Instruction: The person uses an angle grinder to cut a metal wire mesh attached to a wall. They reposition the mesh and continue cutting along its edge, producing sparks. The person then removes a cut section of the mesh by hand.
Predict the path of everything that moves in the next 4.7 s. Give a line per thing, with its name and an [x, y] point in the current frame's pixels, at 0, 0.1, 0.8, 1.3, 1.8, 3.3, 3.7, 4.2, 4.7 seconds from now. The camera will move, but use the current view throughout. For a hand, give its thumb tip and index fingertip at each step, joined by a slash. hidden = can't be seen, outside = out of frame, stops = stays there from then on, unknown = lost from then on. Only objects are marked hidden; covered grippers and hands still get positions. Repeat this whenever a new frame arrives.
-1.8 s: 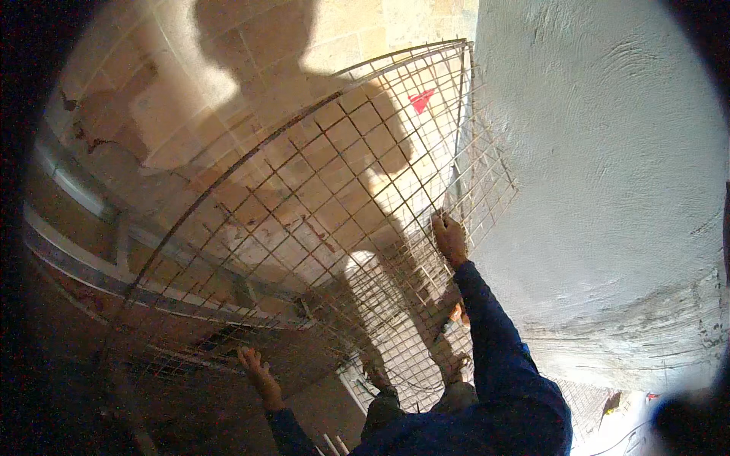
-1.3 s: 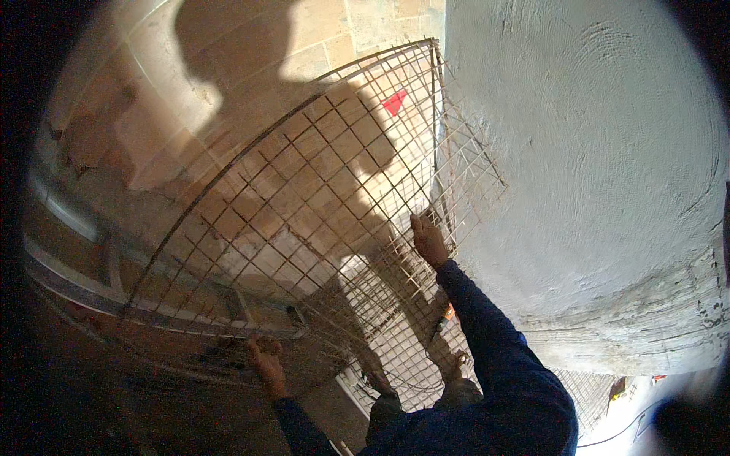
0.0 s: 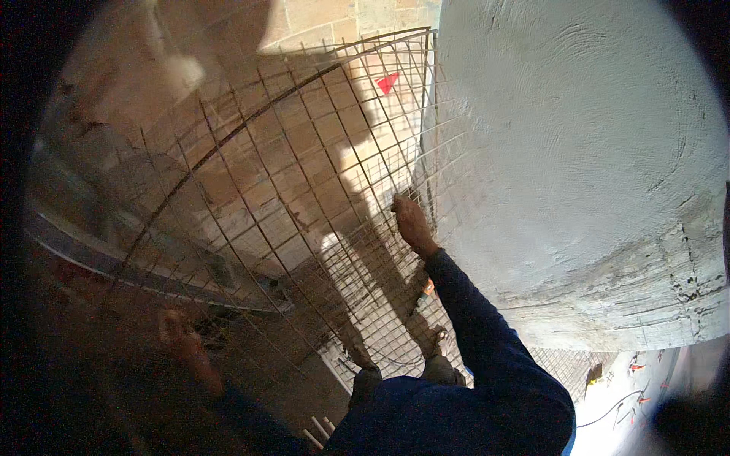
cut section of wire mesh: [294, 211] [266, 206] [313, 201] [317, 223] [292, 211] [303, 225] [298, 216] [277, 187] [320, 217]
left hand: [174, 326]/[175, 314] [159, 331]/[163, 321] [235, 315]/[243, 314] [224, 331]/[233, 325] [130, 328]/[137, 318] [162, 321]/[177, 321] [167, 315]/[169, 306] [194, 297]/[186, 295] [179, 321]/[188, 318]
right hand: [397, 200]/[396, 205] [376, 191]/[371, 203] [419, 190]/[419, 200] [440, 190]/[450, 203] [441, 115]/[449, 134] [454, 162]/[452, 159] [425, 190]/[421, 181] [346, 199]/[345, 199] [439, 219]/[434, 210]

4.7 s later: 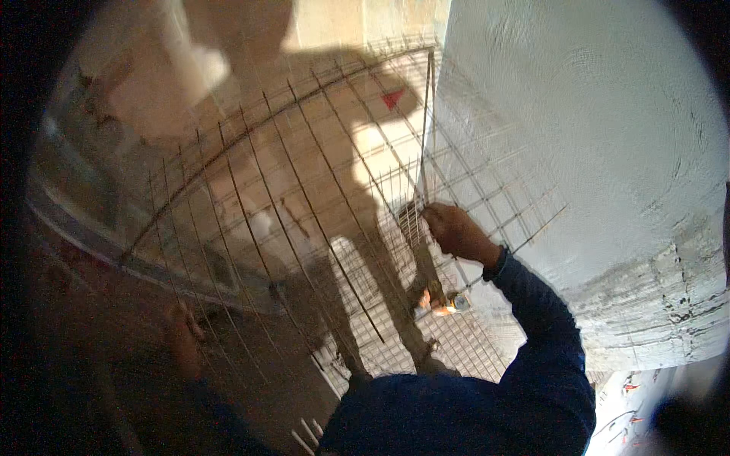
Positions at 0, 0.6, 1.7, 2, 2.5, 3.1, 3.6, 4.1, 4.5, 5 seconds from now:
cut section of wire mesh: [314, 217] [301, 309] [427, 424] [501, 449] [598, 447] [634, 429] [664, 393] [684, 363] [689, 341] [691, 297]
left hand: [174, 302]/[182, 301] [129, 430]/[133, 417] [380, 431]/[373, 424] outside [586, 451]/[583, 449] [658, 437]/[654, 436] [680, 367]/[681, 364] [698, 330]/[698, 328] [701, 310]/[702, 310] [700, 279]/[699, 282]
right hand: [428, 227]/[425, 218] [383, 323]/[379, 309] [472, 445]/[475, 447] outside [520, 448]/[516, 446] [602, 437]/[586, 429] [628, 422]/[614, 421] [645, 415]/[639, 414] [659, 376]/[656, 377] [677, 333]/[672, 330]

